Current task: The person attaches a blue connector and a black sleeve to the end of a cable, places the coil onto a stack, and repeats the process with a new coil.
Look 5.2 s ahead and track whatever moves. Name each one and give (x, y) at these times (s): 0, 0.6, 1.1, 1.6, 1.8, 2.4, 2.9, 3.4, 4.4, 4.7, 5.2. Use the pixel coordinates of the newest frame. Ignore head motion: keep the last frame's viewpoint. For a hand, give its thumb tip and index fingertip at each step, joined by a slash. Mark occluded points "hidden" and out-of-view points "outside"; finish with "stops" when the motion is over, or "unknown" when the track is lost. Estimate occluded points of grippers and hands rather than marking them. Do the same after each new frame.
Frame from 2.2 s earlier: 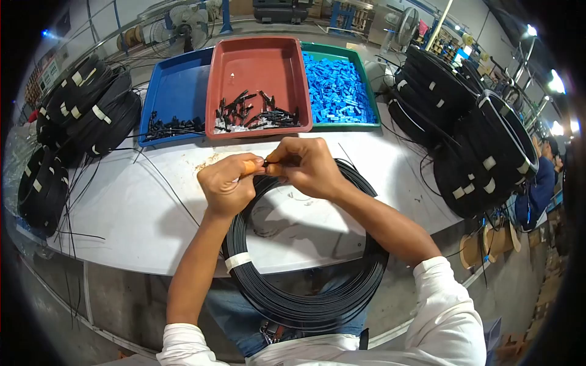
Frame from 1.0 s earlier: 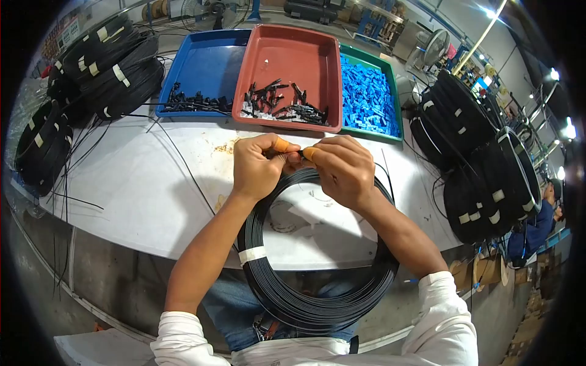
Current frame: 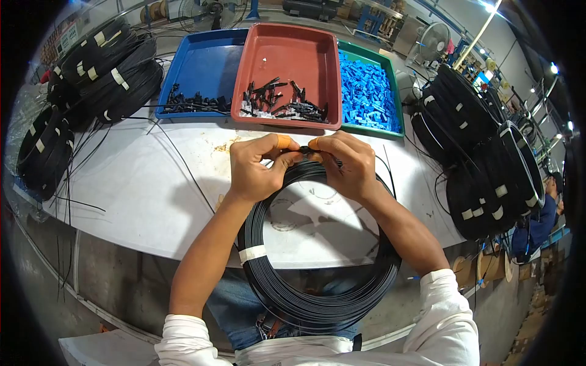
coil of black cable: (319, 246) (321, 247) (320, 244) (318, 243) (319, 244) (318, 245) (321, 246) (322, 246) (325, 240) (328, 235) (330, 234)
black connector sleeve: (305, 149) (307, 156) (306, 154) (306, 156) (308, 161) (306, 161) (302, 153) (304, 154) (316, 149) (314, 147) (308, 155)
left hand: (296, 153)/(294, 147) (292, 157)/(294, 156) (286, 153)/(292, 152) (280, 156)/(289, 154) (282, 159)/(291, 156) (280, 163)/(291, 159) (286, 152)/(289, 149) (286, 155)/(291, 152) (266, 129)/(269, 121) (260, 103)/(264, 98) (265, 115)/(267, 108)
right hand: (321, 151)/(317, 145) (319, 158)/(315, 147) (308, 166)/(312, 131) (315, 160)/(310, 121) (313, 162)/(306, 123) (311, 162)/(301, 111) (314, 159)/(313, 148) (314, 158)/(314, 147) (322, 159)/(312, 143) (331, 155)/(319, 144) (321, 165)/(309, 154)

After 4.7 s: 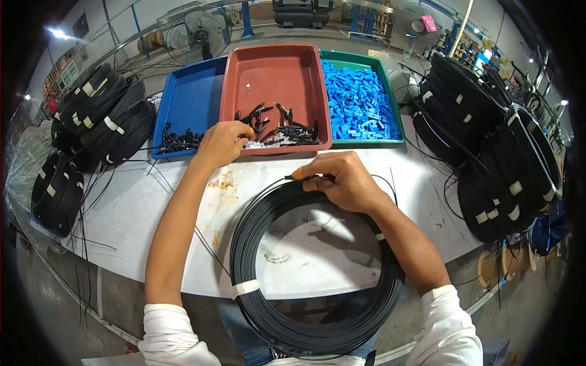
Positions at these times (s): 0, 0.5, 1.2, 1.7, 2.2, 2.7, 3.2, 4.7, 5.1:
coil of black cable: (317, 267) (320, 265) (315, 273) (310, 276) (311, 275) (311, 274) (311, 274) (328, 255) (332, 240)
black connector sleeve: (295, 178) (291, 186) (295, 172) (288, 179) (285, 179) (285, 180) (284, 181) (276, 208) (293, 236)
small white connector piece: hidden hidden (259, 170) (269, 177) (271, 180) (272, 182) (273, 183) hidden hidden
left hand: (243, 135)/(247, 128) (253, 144)/(254, 137) (258, 174)/(257, 167) (266, 182)/(241, 158) (265, 180)/(245, 158) (265, 184)/(244, 158) (268, 185)/(247, 162) (254, 196)/(251, 170) (331, 108)/(333, 104)
right hand: (315, 183)/(299, 175) (307, 194)/(292, 186) (302, 180)/(295, 169) (301, 185)/(295, 178) (304, 185)/(294, 179) (305, 185)/(294, 180) (304, 186)/(291, 181) (294, 216)/(290, 201) (307, 239)/(298, 226)

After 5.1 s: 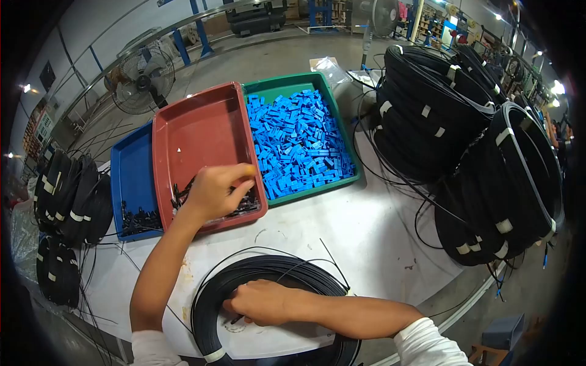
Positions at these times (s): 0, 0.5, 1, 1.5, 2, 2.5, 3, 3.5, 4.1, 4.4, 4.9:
coil of black cable: (276, 317) (282, 315) (280, 319) (282, 319) (269, 342) (266, 344) (264, 346) (261, 349) (262, 347) (260, 351) (260, 351)
black connector sleeve: (236, 319) (247, 323) (247, 323) (248, 322) (231, 274) (218, 267) (228, 281) (224, 288) (224, 289) (215, 292) (204, 289)
blue connector housing: hidden hidden hidden hidden (198, 228) (180, 284) (187, 283) (182, 278) (183, 281) (189, 286) (183, 281)
left hand: (248, 181)/(250, 174) (286, 151)/(290, 142) (287, 152)/(298, 146) (298, 151)/(297, 142) (212, 232)/(193, 217) (190, 286)/(179, 279) (192, 286)/(179, 281) (190, 281)/(178, 276) (175, 280)/(175, 270) (188, 287)/(186, 278) (176, 281)/(179, 270)
right hand: (250, 319)/(240, 309) (259, 314)/(253, 311) (261, 317)/(253, 313) (260, 316)/(253, 311) (239, 280)/(233, 273) (225, 276)/(221, 263) (237, 286)/(222, 278) (241, 291)/(218, 290) (237, 290)/(218, 289) (230, 296)/(216, 292) (221, 295)/(204, 289)

